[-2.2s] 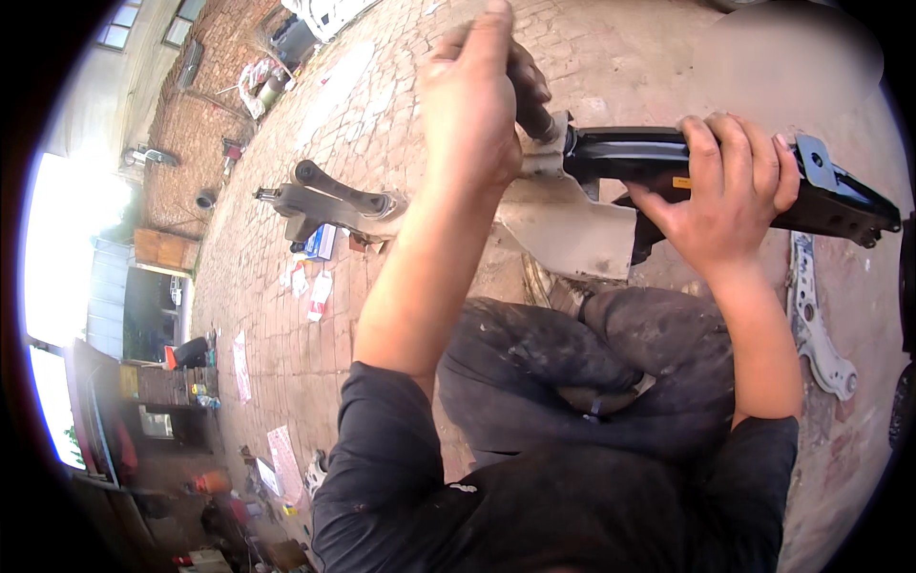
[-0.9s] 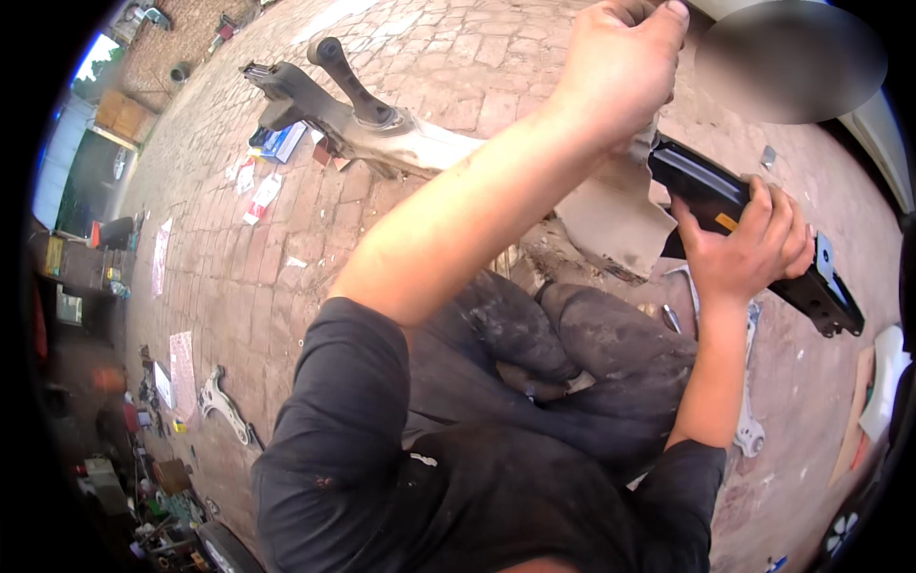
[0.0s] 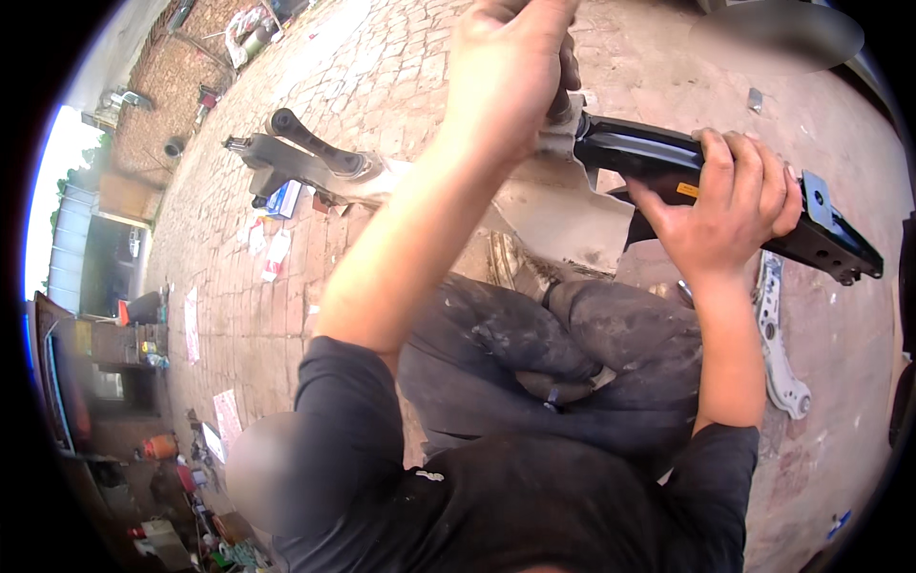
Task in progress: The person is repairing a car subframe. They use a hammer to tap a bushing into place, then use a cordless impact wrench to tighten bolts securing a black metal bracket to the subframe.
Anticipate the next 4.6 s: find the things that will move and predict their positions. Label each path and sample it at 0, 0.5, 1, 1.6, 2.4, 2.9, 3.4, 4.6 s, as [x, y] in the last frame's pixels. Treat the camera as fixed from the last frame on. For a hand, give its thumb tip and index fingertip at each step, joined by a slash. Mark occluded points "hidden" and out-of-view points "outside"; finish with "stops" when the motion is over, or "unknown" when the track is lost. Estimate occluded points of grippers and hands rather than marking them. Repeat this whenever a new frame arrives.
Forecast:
silver car subframe: [401, 179] [485, 183] [429, 152] [405, 139] [471, 191] [379, 189] [377, 184] [414, 186]
black metal control arm bracket: [694, 175] [680, 170] [758, 168] [635, 86] [742, 196] [745, 175] [744, 176] [735, 191]
dark deep impact socket: [560, 97] [540, 84] hidden hidden hidden hidden hidden [531, 50]
blue cordless impact wrench: hidden hidden [754, 506] [710, 501] [705, 505] [708, 505] [705, 508] [751, 489]
left hand: outside/[559, 20] outside/[541, 27] outside outside [540, 10]/[545, 60] outside/[556, 35] outside/[551, 29] [577, 64]/[555, 75]
right hand: [637, 169]/[702, 135] [636, 171]/[697, 127] [664, 151]/[679, 119] [730, 484]/[740, 488] [717, 494]/[707, 487] [719, 496]/[708, 489] [717, 498]/[705, 490] [764, 474]/[766, 470]

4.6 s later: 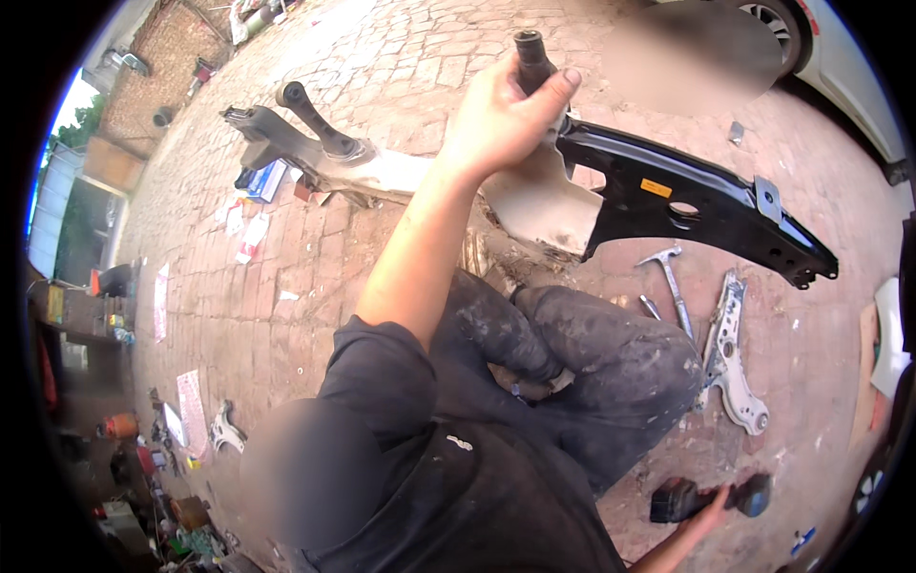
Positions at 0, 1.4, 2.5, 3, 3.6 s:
dark deep impact socket: [534, 64] [593, 66] [582, 68] [573, 77] [586, 67]
blue cordless impact wrench: [711, 499] [641, 87] [689, 35] outside [689, 17]
left hand: [572, 81]/[551, 88] [599, 93]/[576, 97] [588, 89]/[568, 93] [590, 89]/[571, 92] [596, 82]/[573, 85]
right hand: [725, 485]/[727, 483] [686, 66]/[707, 92] unknown

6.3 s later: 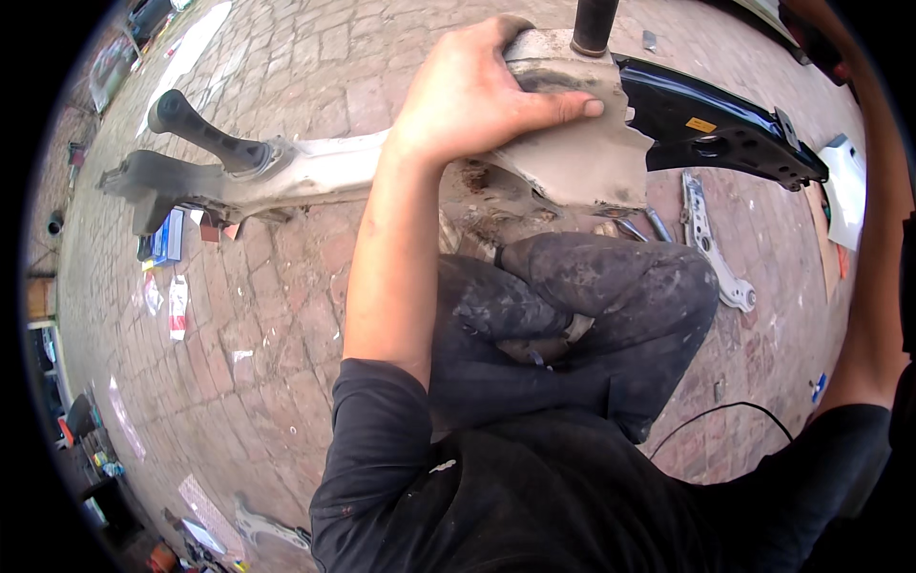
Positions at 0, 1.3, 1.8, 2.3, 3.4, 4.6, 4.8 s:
silver car subframe: [358, 165] [351, 168] [348, 171] [344, 179] [339, 173] [348, 162] [352, 154]
black metal control arm bracket: [727, 139] [721, 137] [718, 137] [715, 135] [728, 141] [669, 110] [658, 105]
blue cordless impact wrench: hidden hidden hidden hidden [815, 32] [714, 148] [702, 146]
left hand: [596, 116]/[532, 42] [598, 102]/[535, 41] [595, 100]/[539, 46] [584, 123]/[529, 43] [574, 67]/[534, 37] [566, 45]/[535, 61] [557, 36]/[534, 57]

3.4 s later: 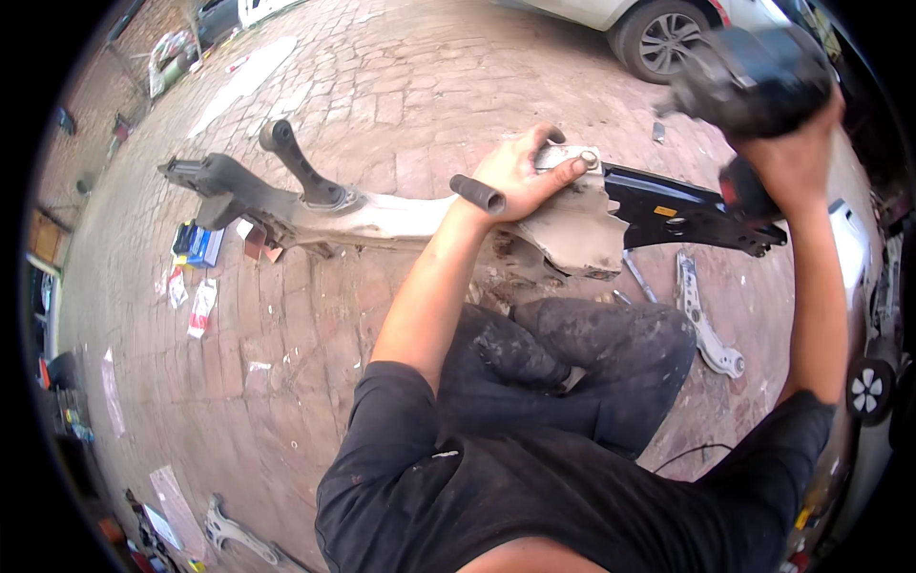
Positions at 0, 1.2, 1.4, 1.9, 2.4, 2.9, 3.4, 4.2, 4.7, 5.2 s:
silver car subframe: [415, 219] [411, 214] [415, 208] [411, 212] [431, 210] [426, 210] [424, 213] [467, 216] [453, 218] [406, 213]
black metal control arm bracket: [691, 219] [649, 199] [641, 196] [725, 228] [680, 198] [685, 195] [687, 197] [671, 194] [626, 163] [680, 196]
dark deep impact socket: [477, 193] hidden hidden hidden [538, 124] hidden hidden hidden hidden hidden
blue cordless impact wrench: [759, 122] [688, 227] [678, 226] [661, 225] [687, 283] [721, 306] [733, 318] [718, 382] [652, 435] hidden
left hand: [585, 169]/[562, 142] [582, 152]/[561, 160] [577, 145]/[561, 157] [557, 135]/[547, 145] [553, 128]/[542, 130] [542, 120]/[539, 127] [530, 120]/[531, 123] [504, 116]/[498, 112] [481, 109]/[472, 106] [516, 134]/[507, 128]
right hand: [742, 119]/[767, 78] [678, 188]/[690, 164] [659, 190]/[678, 157] [641, 204]/[678, 151] [659, 274]/[738, 237] [699, 289]/[766, 284] [715, 293]/[777, 298] [715, 363]/[752, 384] [644, 423]/[677, 427] [700, 342]/[723, 342]

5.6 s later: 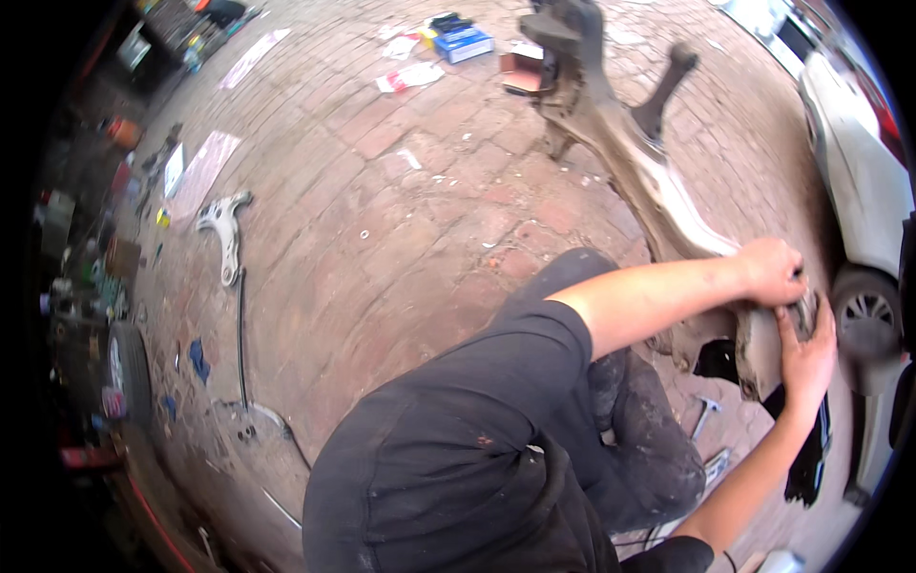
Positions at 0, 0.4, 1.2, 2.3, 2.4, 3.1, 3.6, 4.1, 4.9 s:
silver car subframe: [673, 208] [675, 209] [666, 190] [653, 196] [665, 200] [686, 244] [705, 280] [704, 277] [672, 221]
black metal control arm bracket: [811, 451] [729, 371] [743, 362] [741, 363] [786, 403] [735, 394] [760, 422] [787, 455] [818, 438]
left hand: [799, 285]/[785, 278] [648, 268]/[651, 230] [408, 391]/[369, 366] [403, 386]/[362, 363] [399, 337]/[356, 324] [363, 295]/[313, 288] [367, 311]/[314, 295] [374, 308]/[319, 295] [369, 285]/[320, 276]
right hand: [792, 315]/[825, 297] [790, 308]/[820, 292] [790, 286]/[817, 280] [782, 285]/[817, 264] [791, 293]/[823, 279] [802, 382]/[832, 353] [791, 404]/[829, 376] [791, 383]/[827, 360] [771, 334]/[813, 315]

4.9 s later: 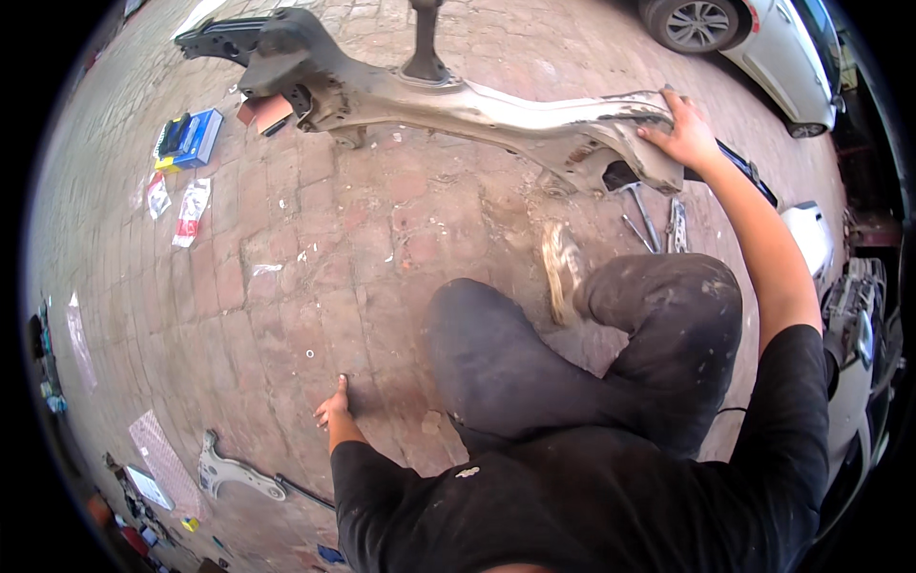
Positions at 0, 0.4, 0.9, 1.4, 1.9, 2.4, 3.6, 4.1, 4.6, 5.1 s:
silver car subframe: [494, 115] [491, 113] [521, 109] [563, 81] [571, 82] [556, 95] [488, 95] [476, 79] [433, 76] [504, 111]
black metal control arm bracket: [741, 169] [733, 172] [716, 172] [648, 189] [657, 200] [709, 164] [675, 94] [653, 56] [612, 33] [649, 101]
long bent metal sway bar: [510, 570] [510, 570] [510, 570] [510, 570] [510, 570] [510, 570] [510, 570] [510, 570] [628, 465] [605, 492]
left hand: [344, 376]/[313, 414] [348, 260]/[340, 259] [582, 84]/[568, 85] [536, 95]/[528, 102] [545, 109]/[531, 105] [591, 119]/[579, 88] [573, 47]/[545, 34] [533, 39]/outside [461, 39]/outside [550, 53]/[526, 38]
right hand: [643, 129]/[664, 87] [631, 133]/[652, 91] [620, 137]/[640, 97] [625, 110]/[628, 96] [629, 110]/[634, 102] [641, 131]/[675, 96] [412, 409]/[409, 413] [538, 448]/[541, 461] [547, 464]/[554, 465] [529, 496]/[529, 499]

